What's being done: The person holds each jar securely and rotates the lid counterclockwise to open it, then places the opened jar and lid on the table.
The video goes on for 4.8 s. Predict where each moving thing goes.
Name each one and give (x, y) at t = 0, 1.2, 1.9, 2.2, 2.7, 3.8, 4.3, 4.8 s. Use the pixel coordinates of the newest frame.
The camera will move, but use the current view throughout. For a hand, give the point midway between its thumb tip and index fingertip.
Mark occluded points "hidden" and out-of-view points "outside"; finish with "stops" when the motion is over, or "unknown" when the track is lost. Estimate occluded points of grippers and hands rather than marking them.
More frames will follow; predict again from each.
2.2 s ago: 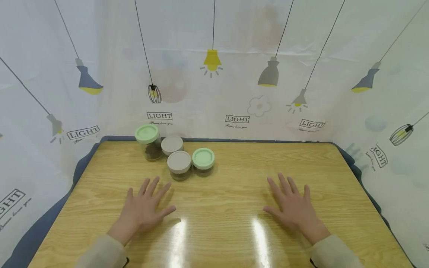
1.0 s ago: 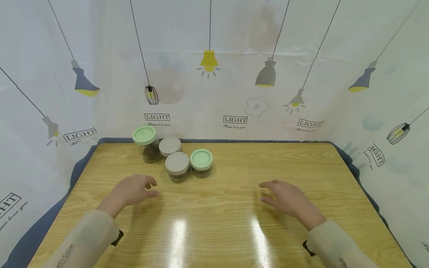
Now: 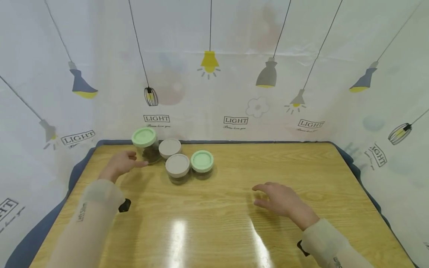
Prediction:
tall glass jar with dark contents: (149, 150) (149, 150) (143, 156) (139, 160) (146, 179) (205, 210) (218, 208) (227, 208)
mint green jar lid: (143, 136) (144, 137) (136, 141) (133, 145) (140, 163) (204, 190) (220, 191) (233, 191)
left hand: (146, 156) (156, 144) (147, 150) (144, 154) (149, 172) (206, 198) (222, 199) (233, 199)
right hand: (252, 193) (238, 194) (229, 198) (229, 198) (229, 199) (217, 189) (218, 189) (225, 188)

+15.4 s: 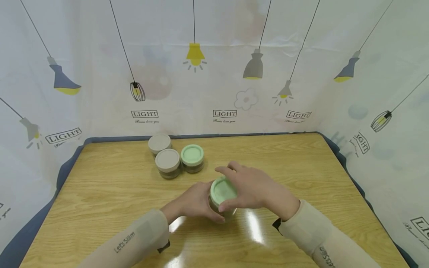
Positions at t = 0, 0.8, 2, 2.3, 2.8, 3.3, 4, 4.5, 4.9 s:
right hand: (218, 186) (220, 191) (220, 192) (218, 187) (219, 193) (219, 196) (216, 189) (217, 193) (219, 195)

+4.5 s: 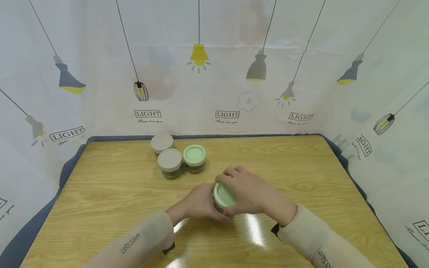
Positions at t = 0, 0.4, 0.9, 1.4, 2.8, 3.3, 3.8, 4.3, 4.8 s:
tall glass jar with dark contents: (225, 208) (225, 208) (225, 208) (224, 208) (225, 208) (224, 208) (219, 194) (224, 184) (235, 176)
mint green jar lid: (228, 194) (228, 194) (228, 192) (228, 192) (229, 193) (230, 193) (236, 196) (253, 205) (261, 211)
left hand: (230, 201) (230, 203) (230, 201) (230, 200) (230, 203) (230, 202) (228, 193) (227, 184) (238, 175)
right hand: (220, 193) (221, 195) (218, 186) (219, 192) (219, 193) (221, 191) (226, 193) (242, 203) (251, 209)

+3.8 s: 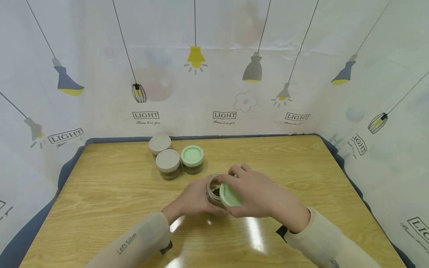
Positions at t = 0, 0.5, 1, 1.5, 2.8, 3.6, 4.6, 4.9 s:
tall glass jar with dark contents: (217, 194) (221, 184) (232, 175) (247, 168) (270, 164) stops
mint green jar lid: (233, 194) (249, 204) (258, 210) (266, 211) (278, 209) (275, 205) (273, 196) (274, 194)
left hand: (225, 192) (224, 183) (235, 175) (249, 168) (270, 165) (263, 163) (235, 184) (224, 191)
right hand: (223, 192) (239, 201) (247, 207) (255, 209) (267, 207) (265, 200) (265, 192) (267, 189)

